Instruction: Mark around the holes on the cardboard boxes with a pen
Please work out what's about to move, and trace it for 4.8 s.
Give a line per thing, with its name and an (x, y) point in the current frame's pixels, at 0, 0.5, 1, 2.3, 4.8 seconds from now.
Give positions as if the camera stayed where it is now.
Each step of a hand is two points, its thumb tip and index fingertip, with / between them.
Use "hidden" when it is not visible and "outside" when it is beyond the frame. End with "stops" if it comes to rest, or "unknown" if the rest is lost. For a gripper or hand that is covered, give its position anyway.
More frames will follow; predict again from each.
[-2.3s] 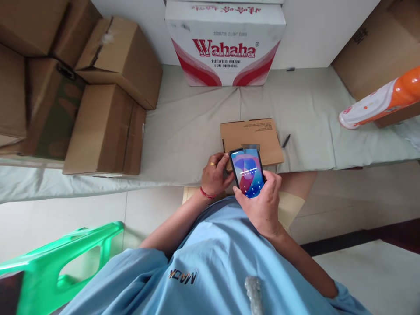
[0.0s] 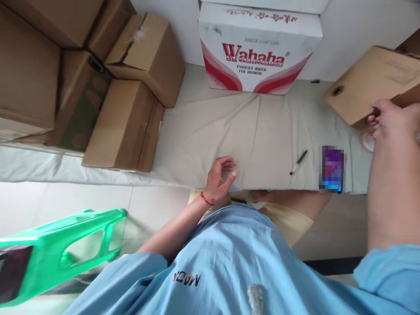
taped cardboard box with torn corner: (147, 56) (147, 56) (147, 56) (155, 49) (214, 113)
left hand: (235, 173)/(231, 160) (238, 174)/(234, 163) (176, 111)/(160, 98) (183, 82)/(163, 71) (174, 130)/(165, 121)

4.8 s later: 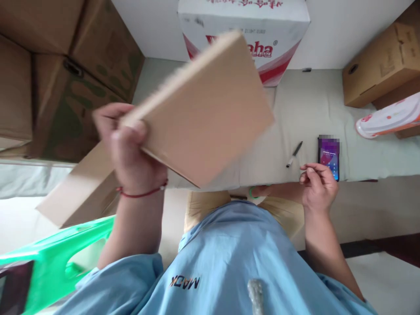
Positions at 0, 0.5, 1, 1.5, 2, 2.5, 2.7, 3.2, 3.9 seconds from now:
taped cardboard box with torn corner: (200, 109) (253, 165) (267, 171) (248, 158) (255, 159) (257, 173) (267, 156) (277, 165) (265, 168)
left hand: (159, 131)/(149, 122) (201, 141)/(214, 147) (195, 153)/(224, 150) (197, 148)/(210, 148) (198, 145)/(219, 146) (212, 152)/(220, 153) (220, 163)/(217, 143) (239, 190)/(242, 172) (228, 181)/(217, 164)
right hand: (308, 167)/(307, 165) (301, 170)/(288, 174) (320, 165)/(303, 160) (273, 209)/(295, 182) (293, 186)/(304, 175) (307, 165)/(307, 171) (327, 170)/(311, 173) (304, 182)/(306, 180) (308, 179)/(302, 171)

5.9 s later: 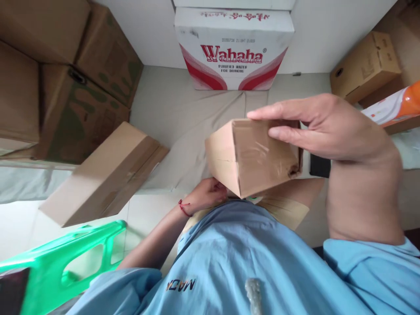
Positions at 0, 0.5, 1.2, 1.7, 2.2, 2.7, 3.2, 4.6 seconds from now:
taped cardboard box with torn corner: (253, 157) (222, 132) (221, 125) (222, 124) (220, 124) (218, 123) stops
black pen: (290, 146) (290, 146) (284, 153) (289, 143) (312, 104) (279, 109) (289, 101) (278, 118)
left hand: (233, 192)/(230, 193) (175, 163)/(173, 164) (234, 152)/(243, 149) (232, 150)/(243, 147) (233, 150)/(247, 147) (231, 149)/(241, 150) (232, 148)/(240, 151) (231, 148)/(237, 152)
right hand: (269, 136)/(249, 118) (287, 116)/(285, 116) (285, 150)/(281, 149) unknown

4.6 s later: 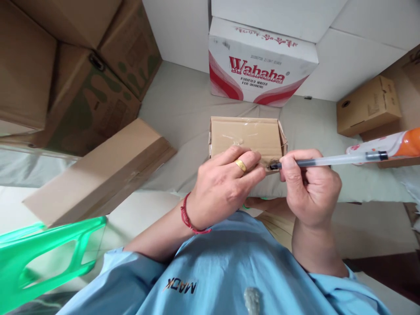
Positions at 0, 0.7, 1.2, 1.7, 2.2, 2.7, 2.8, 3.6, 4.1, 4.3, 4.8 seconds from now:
black smartphone: (338, 179) (338, 179) (338, 179) (338, 179) (328, 177) (325, 190) (325, 192) hidden hidden hidden (319, 178)
taped cardboard box with torn corner: (247, 144) (248, 143) (248, 143) (249, 145) (253, 146) (253, 148) (253, 148) (254, 145) (253, 147) (254, 147) (253, 158)
black pen: (328, 161) (340, 160) (364, 164) (278, 172) stops
left hand: (259, 170)/(262, 174) (258, 170)/(262, 174) (258, 170)/(262, 175) (258, 170)/(261, 173) (259, 170)/(265, 173) (259, 172)/(264, 174) (258, 172)/(264, 173) (250, 172)/(265, 160) (250, 170)/(260, 168) (248, 170)/(261, 166) (253, 172)/(257, 175)
right hand: (285, 158)/(279, 164) (293, 159)/(285, 168) (322, 157)/(312, 156) (294, 175)/(298, 163) (307, 183)/(330, 183) unknown

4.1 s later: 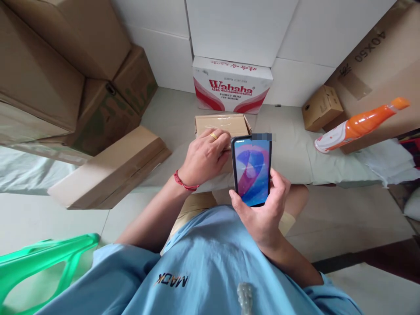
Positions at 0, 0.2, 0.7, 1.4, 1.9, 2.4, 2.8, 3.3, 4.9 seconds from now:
black smartphone: hidden hidden (287, 160) (274, 144) stops
taped cardboard box with torn corner: (222, 129) (222, 129) (220, 135) (209, 130) (234, 104) (306, 102) (300, 104) stops
long narrow cardboard box: (112, 169) (112, 169) (112, 169) (112, 169) (112, 169) (112, 169) (112, 169) (126, 163) (262, 162)
left hand: (224, 149)/(232, 146) (223, 149)/(232, 146) (226, 150)/(229, 151) (214, 153)/(208, 154) (184, 151)/(175, 141) (170, 162)/(168, 155) (130, 162)/(101, 145) (139, 175)/(109, 152) (207, 168)/(209, 163)
right hand: (231, 189)/(269, 168) (229, 192)/(267, 170) (279, 169)/(298, 162) (240, 173)/(251, 137) (243, 136)/(265, 96) (304, 91)/(331, 93) (289, 115)/(298, 97) (289, 154)/(288, 153) (282, 186)/(287, 171)

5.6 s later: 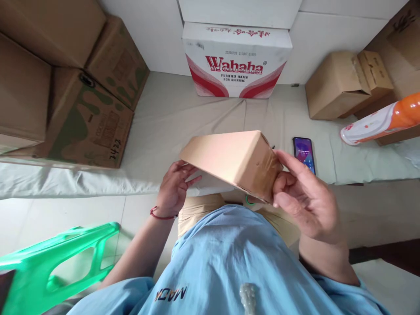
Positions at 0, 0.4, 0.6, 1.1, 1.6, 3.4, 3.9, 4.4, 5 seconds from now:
long narrow cardboard box: (231, 162) (244, 171) (253, 167) (253, 161) (242, 174) (229, 161) (212, 151) (212, 159) (230, 152)
black pen: (273, 147) (273, 147) (273, 147) (273, 147) (273, 147) (273, 147) (273, 147) (264, 157) (313, 143)
left hand: (189, 170)/(186, 165) (195, 166)/(190, 167) (212, 179)/(202, 163) (205, 180)/(201, 169) (202, 173)/(198, 162) (179, 166)/(188, 159) (222, 174)/(222, 158) (222, 177)/(219, 145) (237, 166)/(241, 161)
right hand: (277, 199)/(281, 152) (305, 176)/(290, 163) (310, 176)/(297, 167) (313, 174)/(298, 162) (282, 210)/(287, 165) (268, 179)/(271, 166) (272, 168)/(266, 163) (275, 158)/(270, 158) (316, 140)/(314, 150)

